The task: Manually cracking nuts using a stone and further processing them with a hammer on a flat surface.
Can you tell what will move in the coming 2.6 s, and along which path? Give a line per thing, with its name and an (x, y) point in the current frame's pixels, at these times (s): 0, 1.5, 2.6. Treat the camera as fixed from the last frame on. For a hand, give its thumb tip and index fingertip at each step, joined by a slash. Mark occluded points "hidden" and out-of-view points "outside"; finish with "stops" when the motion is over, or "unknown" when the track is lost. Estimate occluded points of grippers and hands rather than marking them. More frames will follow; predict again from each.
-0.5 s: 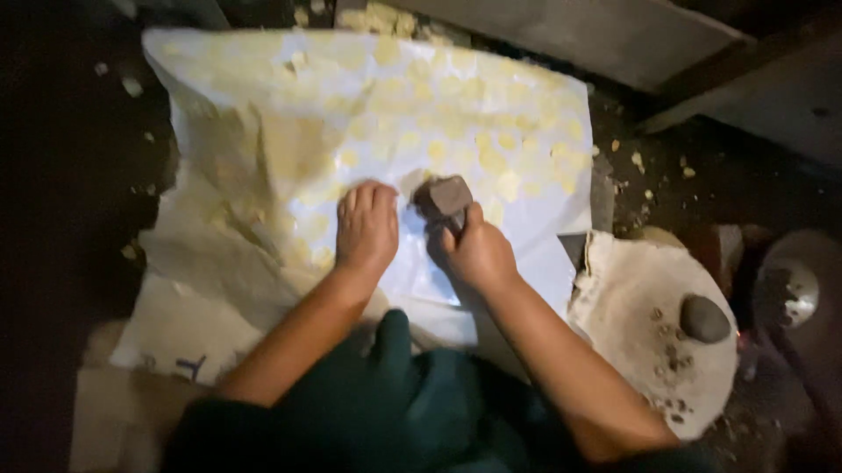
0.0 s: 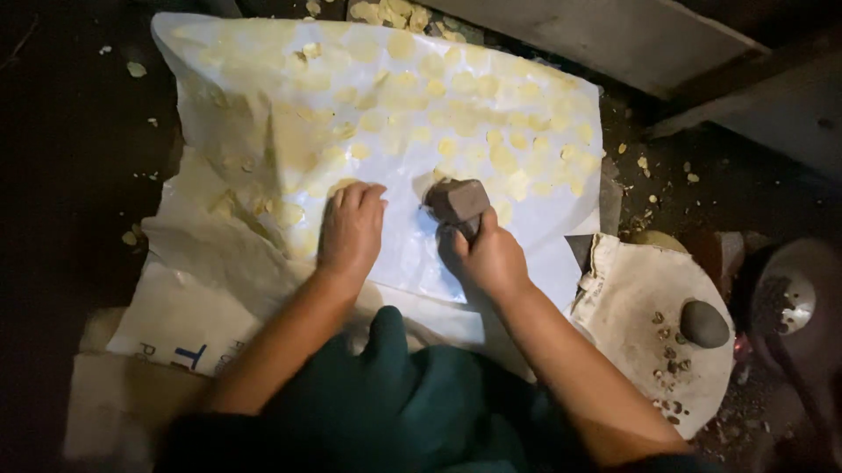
square-headed hammer: (462, 206) (427, 182) (474, 244)
left hand: (387, 205)/(386, 192) (375, 188)/(379, 183) (399, 177)/(392, 136)
right hand: (460, 235)/(485, 219) (427, 209)/(450, 199) (648, 363)/(650, 362)

